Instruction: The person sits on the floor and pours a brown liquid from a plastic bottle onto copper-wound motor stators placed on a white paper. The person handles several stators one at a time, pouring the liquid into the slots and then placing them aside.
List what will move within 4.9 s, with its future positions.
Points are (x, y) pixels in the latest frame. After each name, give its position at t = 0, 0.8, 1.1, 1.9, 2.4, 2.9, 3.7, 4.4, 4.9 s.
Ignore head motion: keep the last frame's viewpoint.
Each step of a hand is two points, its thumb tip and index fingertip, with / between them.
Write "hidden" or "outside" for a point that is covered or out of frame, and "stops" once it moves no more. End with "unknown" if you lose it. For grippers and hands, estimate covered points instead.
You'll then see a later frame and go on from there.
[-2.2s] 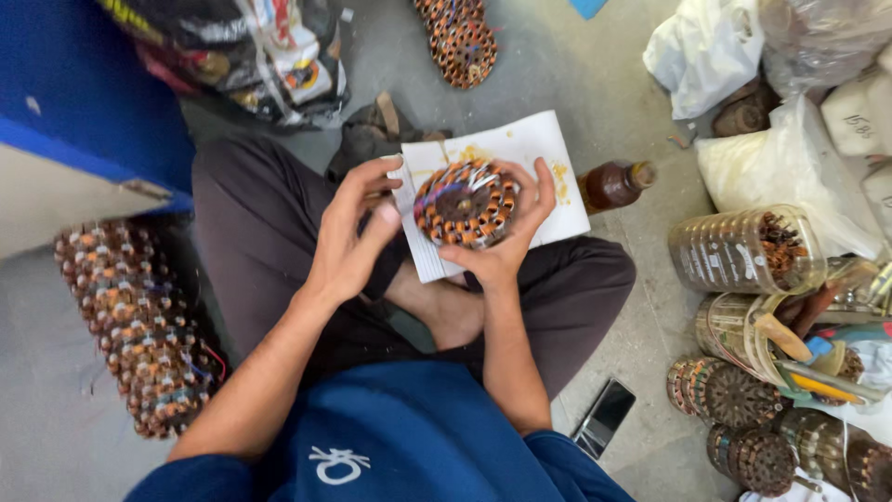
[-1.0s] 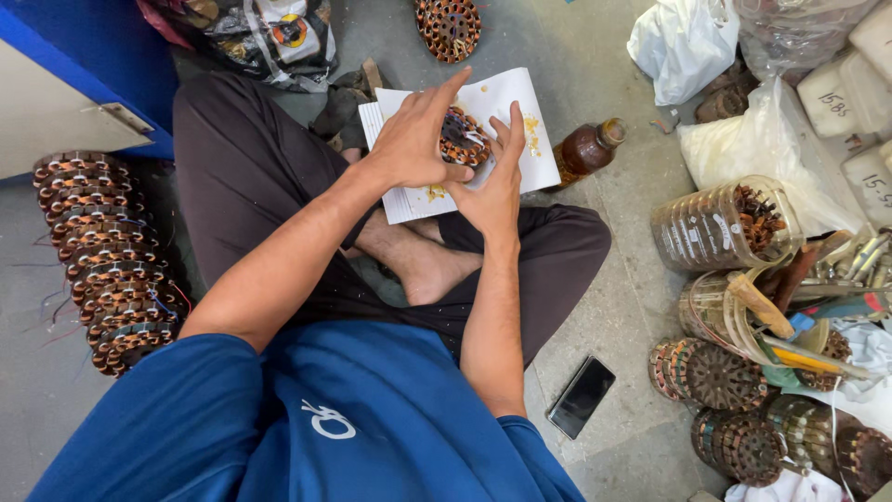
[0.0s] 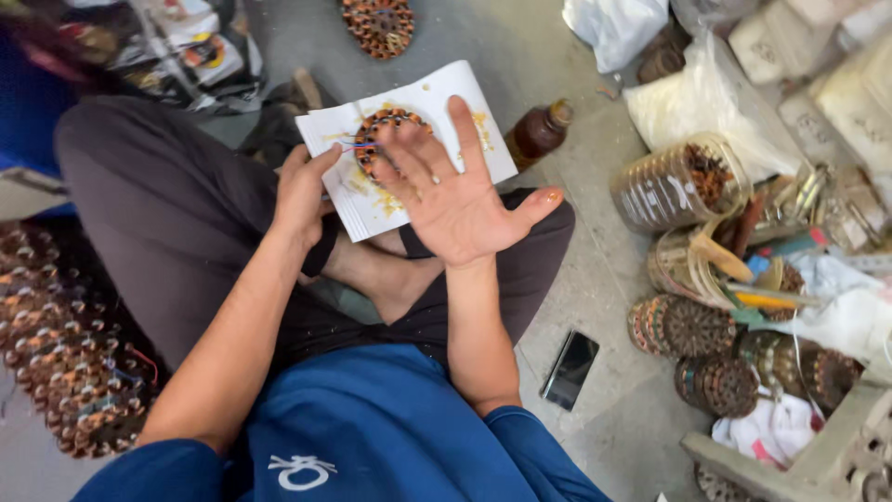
stained white paper sheets: (404, 149) (427, 155) stops
dark grey rag: (282, 125) (300, 135) (268, 98) (265, 119) (104, 118) (318, 127) (183, 153) (157, 155) (185, 177)
left hand: (333, 150)/(335, 147) (336, 158)/(326, 124) (273, 104)/(253, 125) (200, 89)/(235, 66) outside/(6, 63) (241, 128)/(290, 99) (160, 155)/(200, 103) (35, 141)/(91, 102) (78, 194)/(139, 109)
right hand: (563, 195)/(455, 101) (511, 195)/(470, 139) (402, 195)/(408, 136) (317, 203)/(335, 103) (517, 228)/(468, 96) (357, 304)/(433, 170) (453, 276)/(482, 134) (436, 230)/(348, 140) (469, 265)/(444, 120)

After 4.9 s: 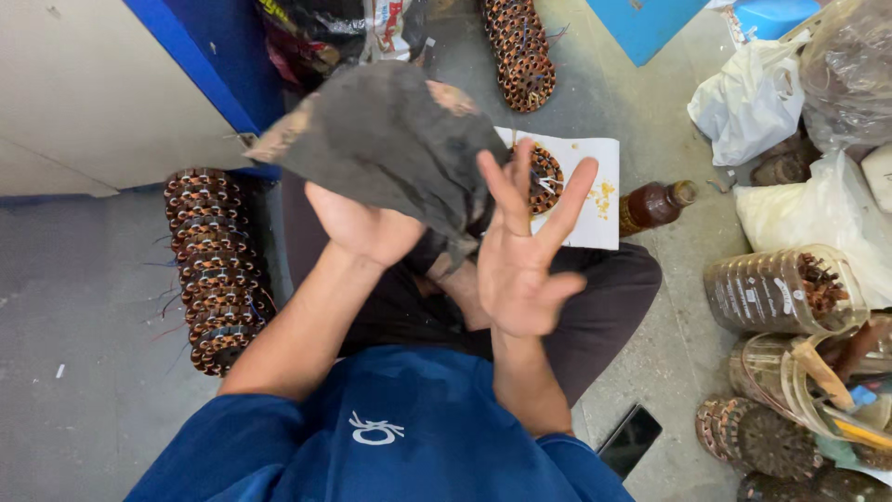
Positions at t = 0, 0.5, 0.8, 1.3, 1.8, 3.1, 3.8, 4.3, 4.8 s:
copper-wound motor stator: (539, 179) (539, 179) (539, 179) (539, 179) (539, 179) (502, 143) (535, 133) (524, 151) (524, 157)
stained white paper sheets: (551, 191) (551, 191) (551, 191) (551, 191) (551, 191) (522, 181) (520, 203) stops
dark grey rag: (383, 144) (302, 69) (364, 138) (447, 185) (304, 95) (335, 128) stops
plastic bottle of brown liquid: (652, 206) (652, 206) (652, 206) (652, 206) (652, 206) (652, 206) (652, 206) (652, 206) (641, 234)
left hand: (322, 131)/(385, 89) (228, 29)/outside (306, 116)/(355, 80) (400, 185)/(435, 153) (367, 81)/(349, 75) (463, 153)/(465, 159) (488, 183)/(475, 169) (481, 179)/(476, 181) (486, 163)/(467, 183)
right hand: (587, 265)/(592, 156) (539, 228)/(478, 167) (587, 230)/(516, 158) (461, 206)/(543, 169) (503, 204)/(554, 146) (499, 180)/(506, 167) (496, 157)/(494, 142) (470, 168)/(472, 142) (598, 236)/(657, 238)

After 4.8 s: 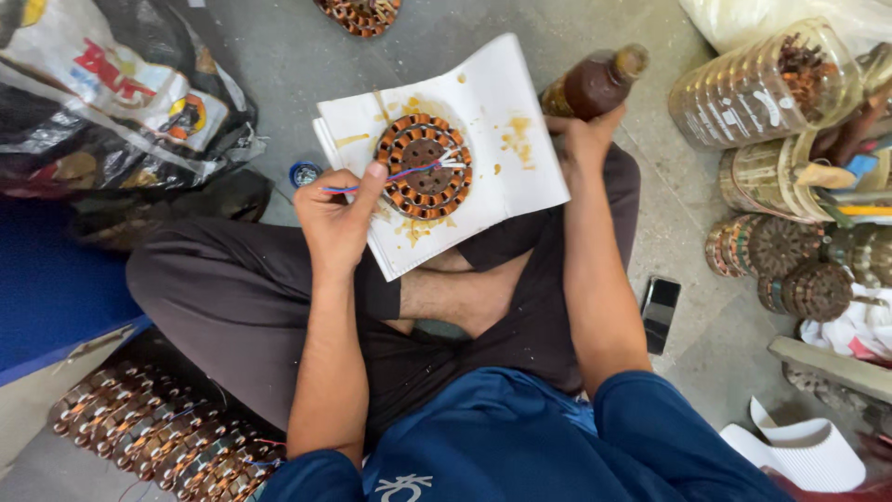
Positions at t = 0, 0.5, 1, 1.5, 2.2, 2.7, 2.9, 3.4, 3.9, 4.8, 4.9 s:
plastic bottle of brown liquid: (591, 88) (668, 63) (527, 138) (521, 160) (515, 160) (511, 155) (514, 148) (528, 154) (531, 159) (508, 133) (503, 134)
right hand: (545, 120)/(611, 82) (608, 72)/(664, 54) (513, 193)/(548, 112) (555, 179)/(547, 121) (547, 171)/(543, 120) (551, 169)/(544, 113) (551, 161)/(547, 104) (565, 174)/(559, 108) (572, 181)/(561, 115) (551, 145)/(545, 92) (552, 149)/(539, 90)

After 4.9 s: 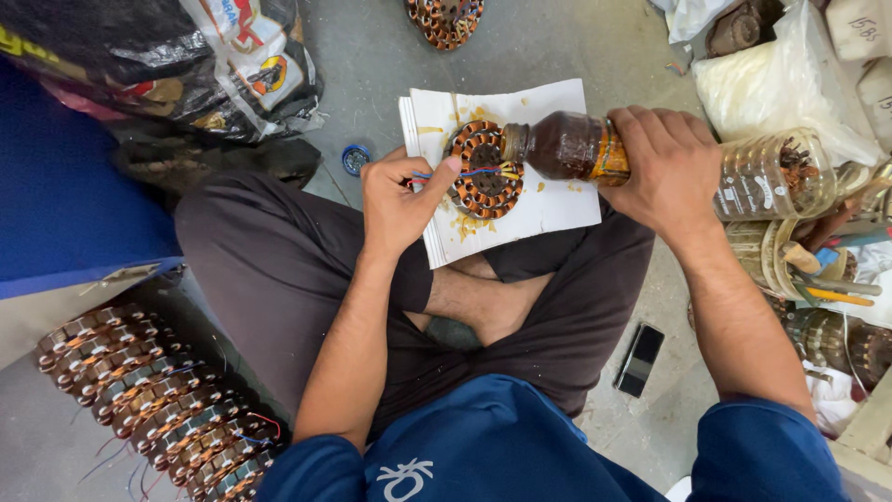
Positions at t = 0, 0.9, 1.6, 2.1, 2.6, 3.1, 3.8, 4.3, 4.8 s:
plastic bottle of brown liquid: (574, 146) (567, 135) (552, 143) (549, 160) (547, 167) (551, 183) (559, 195) (568, 202) (582, 193)
left hand: (454, 162)/(438, 179) (453, 172)/(439, 188) (447, 183)/(437, 187) (450, 188)/(438, 191) (441, 149)/(426, 174) stops
right hand: (609, 170)/(616, 114) (593, 159)/(606, 102) (588, 162)/(592, 112) (586, 177)/(586, 121) (585, 178)/(588, 126) (588, 197)/(587, 145) (597, 217)/(598, 160) (605, 222)/(609, 168) (616, 215)/(620, 164)

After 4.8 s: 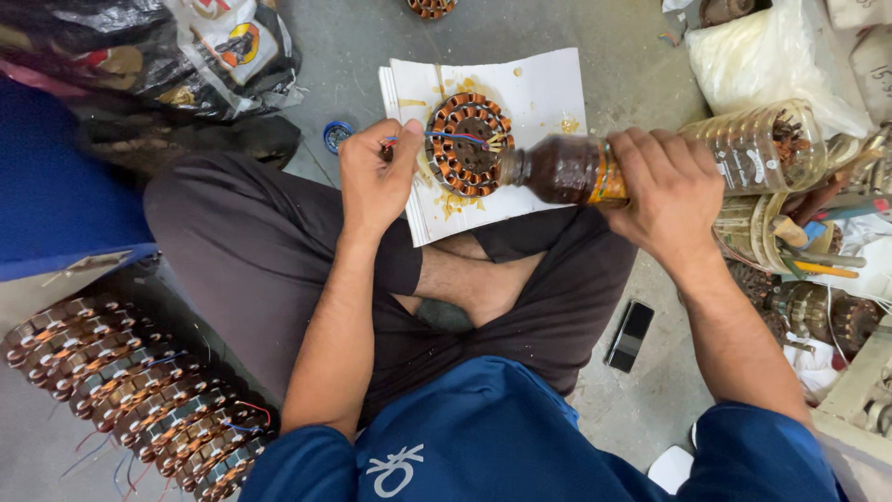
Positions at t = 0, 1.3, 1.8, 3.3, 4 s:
plastic bottle of brown liquid: (573, 169) (592, 154) (585, 134) (552, 95) (535, 107)
left hand: (418, 123)/(409, 159) (417, 126)/(404, 160) (418, 126)/(407, 157) (431, 144)/(419, 159) (434, 155)/(417, 164)
right hand: (608, 192)/(613, 137) (621, 177)/(636, 119) (616, 156)/(632, 109) (591, 124)/(597, 67) (580, 130)/(578, 71)

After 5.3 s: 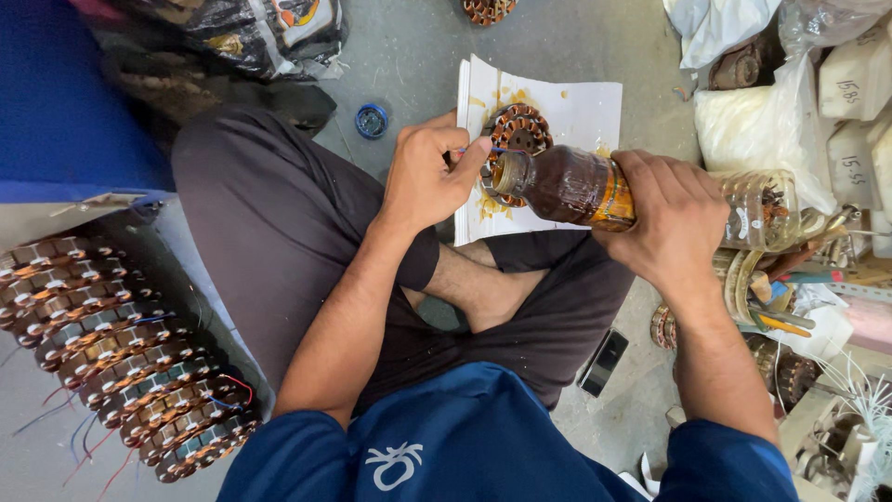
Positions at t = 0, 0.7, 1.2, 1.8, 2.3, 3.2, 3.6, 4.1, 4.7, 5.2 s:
copper-wound motor stator: (516, 145) (517, 152) (516, 155) (516, 154) (515, 156) (515, 159) (513, 168) (503, 168) (503, 168) (493, 161)
stained white paper sheets: (538, 152) (538, 152) (538, 152) (538, 152) (538, 152) (538, 152) (538, 152) (547, 170) (541, 163) (541, 157)
plastic bottle of brown liquid: (574, 185) (587, 211) (603, 219) (597, 226) (612, 212) (619, 198) (711, 120) (657, 141) (715, 125) (715, 125)
left hand: (486, 142)/(458, 163) (486, 141)/(459, 161) (482, 141)/(452, 164) (482, 141)/(452, 164) (478, 143)/(453, 164) (476, 143)/(449, 163) (469, 134)/(450, 165) (430, 101)/(452, 129) (434, 86)/(463, 98) (433, 74)/(466, 91)
right hand: (605, 214)/(619, 157) (614, 242)/(628, 184) (626, 250)/(645, 197) (619, 258)/(638, 206) (631, 244)/(654, 193) (636, 234)/(659, 182) (645, 135)/(722, 112) (616, 145)/(654, 133) (511, 229)/(587, 116) (495, 206)/(515, 77)

